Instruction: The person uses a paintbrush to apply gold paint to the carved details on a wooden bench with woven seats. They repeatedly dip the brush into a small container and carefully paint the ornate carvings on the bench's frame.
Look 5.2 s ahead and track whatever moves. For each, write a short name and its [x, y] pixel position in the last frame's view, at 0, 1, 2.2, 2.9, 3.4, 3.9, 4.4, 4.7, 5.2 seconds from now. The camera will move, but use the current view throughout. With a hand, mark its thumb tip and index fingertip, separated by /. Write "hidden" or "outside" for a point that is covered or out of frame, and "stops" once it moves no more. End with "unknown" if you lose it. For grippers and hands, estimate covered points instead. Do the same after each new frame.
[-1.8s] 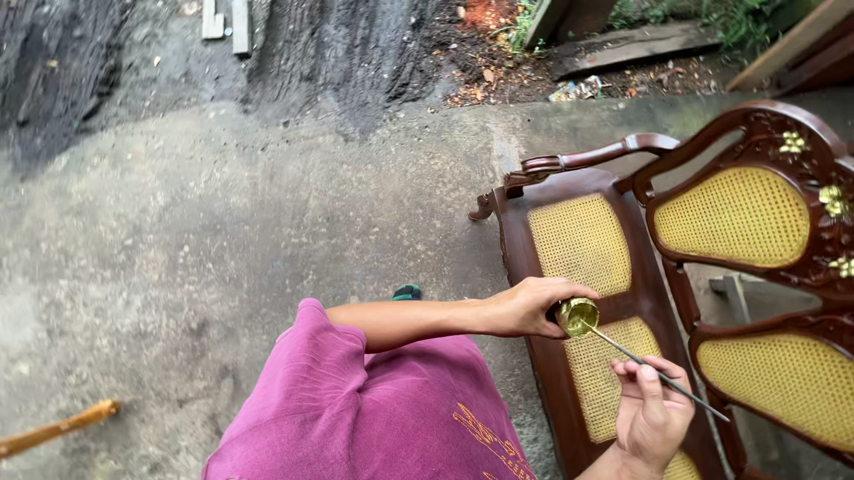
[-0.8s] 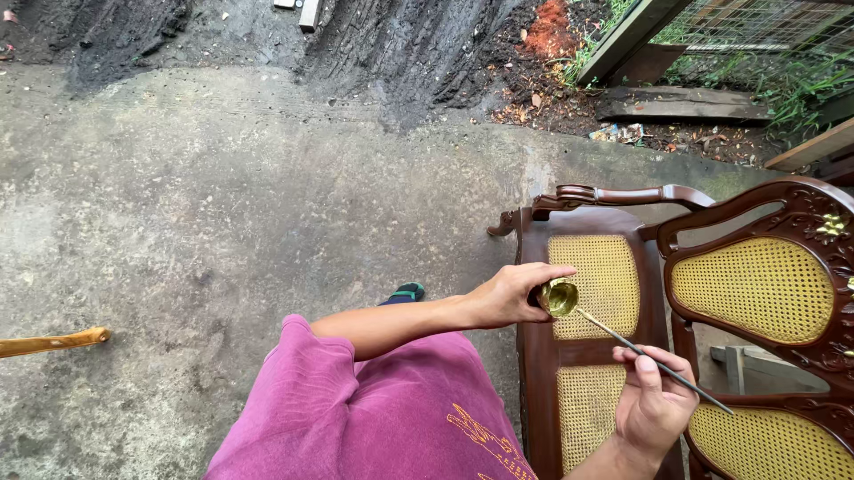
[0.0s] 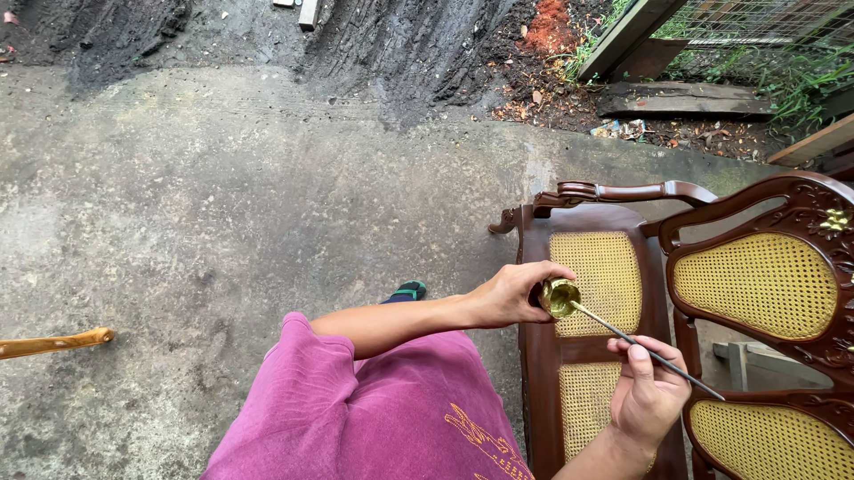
small jar of gold paint: [558, 297] [547, 290] [541, 277] [523, 257] [525, 252] [523, 250] [534, 247] [546, 254] [627, 329]
thin gray-handled paintbrush: [647, 351] [647, 357] [640, 329] [627, 328] [612, 298] [617, 307] [629, 332] [616, 344] [660, 446]
left hand: [553, 318]/[572, 275] [544, 310]/[562, 270] [541, 296]/[555, 254] [526, 271]/[533, 231] [523, 270]/[535, 228] [524, 267]/[534, 226] [529, 263]/[545, 223] [538, 270]/[562, 235] [614, 339]/[653, 323]
right hand: [637, 346]/[639, 340] [637, 354]/[644, 347] [634, 320]/[630, 321] [619, 320]/[625, 309] [598, 295]/[603, 286] [606, 300]/[613, 292] [619, 330]/[628, 322] [606, 346]/[617, 338] [657, 447]/[664, 444]

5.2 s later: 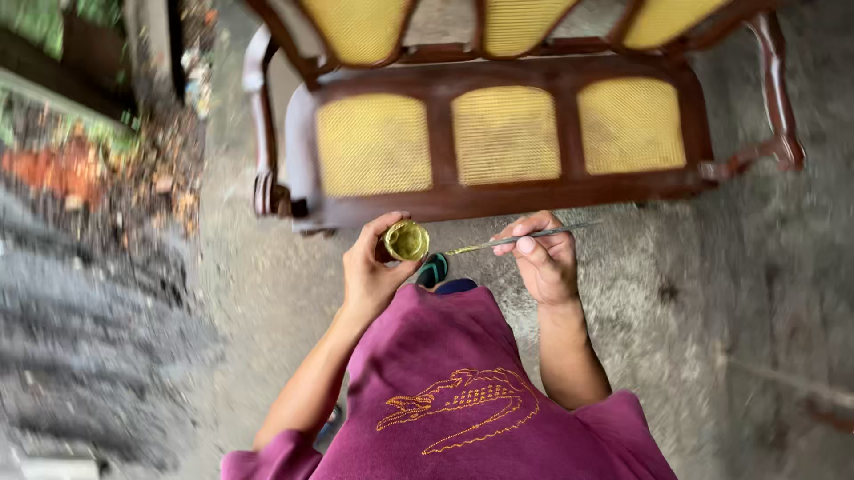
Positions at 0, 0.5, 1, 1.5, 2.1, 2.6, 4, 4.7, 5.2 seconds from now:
small jar of gold paint: [406, 241] [488, 197] [488, 236] [516, 273] [561, 322] [567, 331] [574, 320] [569, 317] [551, 293]
thin gray-handled paintbrush: [520, 237] [582, 271] [515, 350] [545, 407] [600, 473] outside [603, 478] [585, 414] [562, 374]
left hand: [418, 253]/[396, 214] [487, 222]/[501, 178] [473, 254]/[506, 228] [503, 292]/[538, 266] [547, 348]/[582, 314] [554, 355]/[589, 321] [563, 344]/[599, 310] [552, 329]/[595, 303] [535, 306]/[576, 277]
right hand: [521, 242]/[518, 232] [573, 272]/[577, 268] [510, 353]/[518, 348] [541, 405]/[550, 405] [593, 471]/[604, 468] [594, 473]/[606, 472] [597, 465]/[609, 471] [580, 383]/[593, 392] [562, 352]/[569, 361]

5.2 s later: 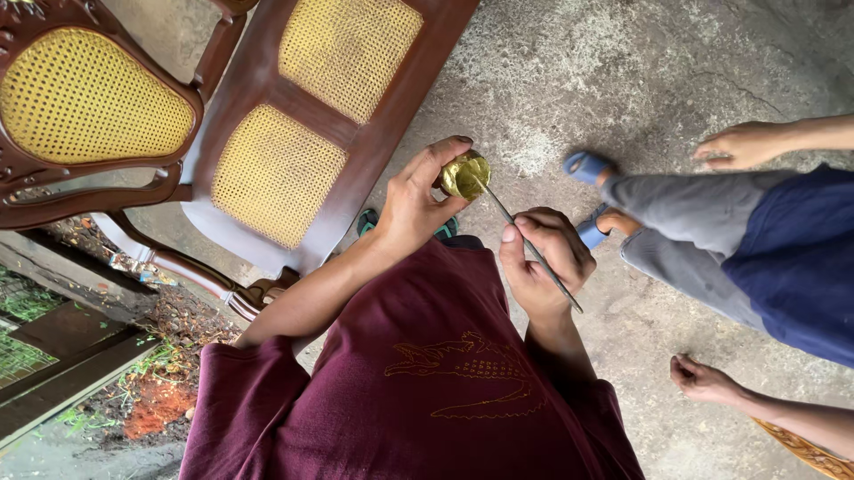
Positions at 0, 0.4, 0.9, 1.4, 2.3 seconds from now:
small jar of gold paint: [464, 175] [433, 171] [390, 163] [333, 153] [400, 108]
thin gray-handled paintbrush: [526, 241] [485, 244] [462, 224] [435, 182] [475, 41]
left hand: [468, 195]/[464, 144] [441, 195]/[427, 142] [400, 187]/[381, 130] [348, 174]/[321, 115] [430, 118]/[375, 85]
right hand: [509, 223]/[521, 225] [463, 222]/[477, 226] [445, 208]/[458, 217] [438, 179]/[444, 191] [480, 24]/[480, 28]

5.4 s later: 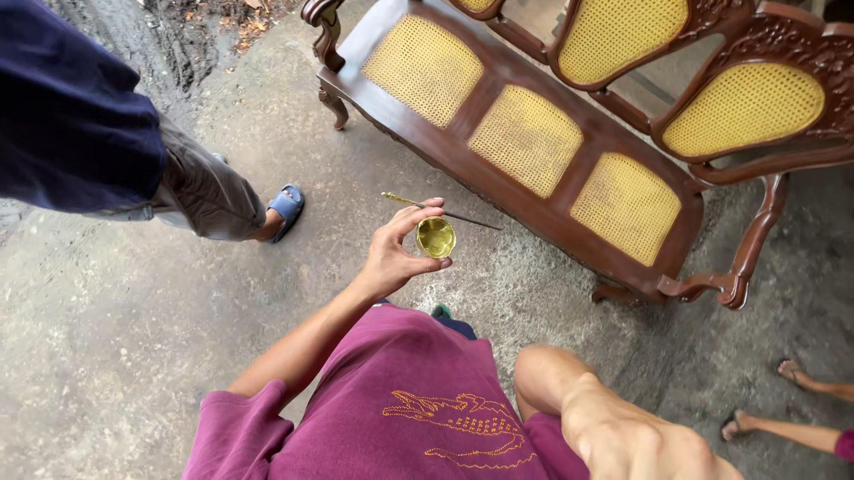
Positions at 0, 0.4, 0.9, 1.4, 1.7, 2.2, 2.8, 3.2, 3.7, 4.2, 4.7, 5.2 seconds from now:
small jar of gold paint: [435, 236] [408, 194] [468, 130] [509, 108] [488, 115] [416, 39] outside outside outside outside outside outside
thin gray-handled paintbrush: [442, 212] [407, 168] [467, 107] [500, 93] [494, 92] [487, 46] [545, 6] outside outside outside outside outside
left hand: [446, 263]/[443, 211] [419, 225]/[411, 171] [480, 159]/[468, 106] [523, 132]/[504, 85] [504, 134]/[481, 91] [435, 55]/[411, 18] outside outside outside outside [498, 5]/outside [496, 4]/outside
right hand: outside [501, 261]/[471, 261] [506, 144]/[490, 118] [523, 104]/[508, 95] [524, 89]/[513, 87] [510, 42]/[504, 37] [562, 10]/[559, 7] outside outside outside outside outside

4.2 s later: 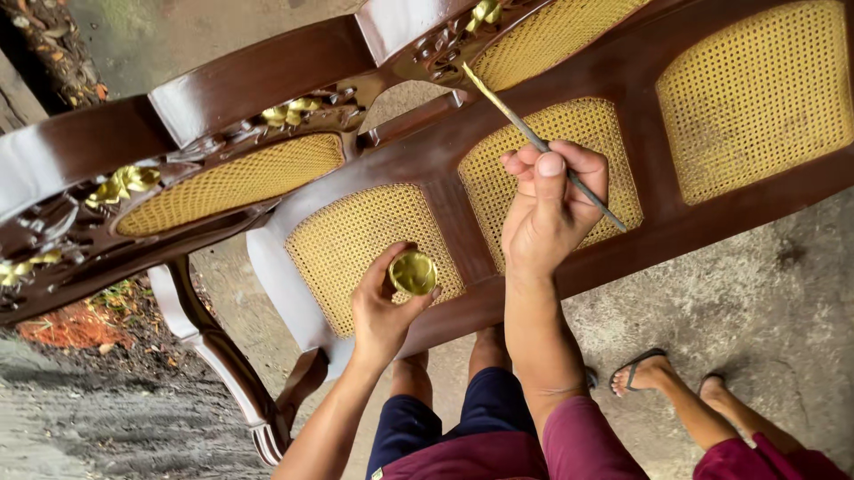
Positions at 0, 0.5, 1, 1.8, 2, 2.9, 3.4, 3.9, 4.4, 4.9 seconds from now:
small jar of gold paint: [412, 273] [394, 283] [389, 281] [392, 280] [394, 280] [393, 281] [385, 282] [384, 286] [387, 289] [411, 284]
thin gray-handled paintbrush: [544, 148] [500, 150] [484, 146] [491, 143] [487, 147] [488, 158] [480, 144] [482, 146] [474, 146] [543, 140]
left hand: [437, 291]/[405, 242] [417, 300]/[388, 255] [412, 299]/[384, 253] [415, 298]/[389, 253] [416, 298]/[389, 252] [416, 297]/[390, 252] [411, 300]/[385, 254] [409, 303]/[382, 257] [412, 305]/[384, 259] [431, 299]/[405, 255]
right hand: [552, 160]/[562, 148] [494, 162]/[514, 159] [479, 156]/[497, 151] [482, 151]/[502, 148] [481, 150]/[500, 145] [479, 163]/[497, 161] [471, 157]/[491, 155] [471, 158]/[490, 157] [472, 161]/[491, 158] [540, 155]/[566, 143]

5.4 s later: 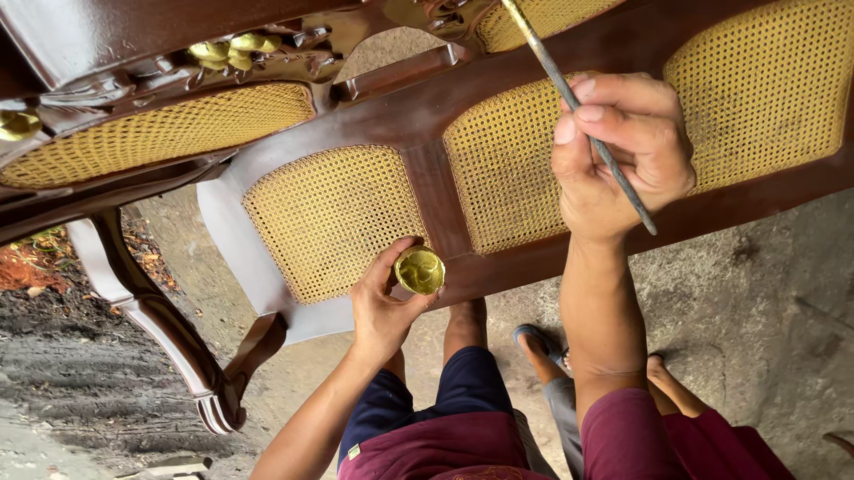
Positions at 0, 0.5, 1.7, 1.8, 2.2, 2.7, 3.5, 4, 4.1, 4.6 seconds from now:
small jar of gold paint: [419, 271] [431, 272] [412, 280] [409, 280] [400, 278] [398, 274] [393, 275] stops
thin gray-handled paintbrush: [578, 113] [602, 100] [542, 141] [532, 142] [525, 138] [549, 132] [531, 136] [540, 143] [536, 143] [553, 136]
left hand: [440, 287]/[411, 238] [454, 285]/[422, 239] [435, 293]/[403, 246] [431, 293]/[399, 246] [422, 293]/[391, 246] [419, 290]/[388, 243] [413, 290]/[381, 243] stops
right hand: [564, 113]/[592, 110] [579, 105]/[608, 98] [534, 140]/[561, 136] [521, 134]/[547, 132] [517, 131]/[543, 130] [543, 133]/[568, 133] [522, 126]/[548, 135] [530, 139]/[560, 147] [527, 135]/[559, 142] [542, 127]/[572, 137]

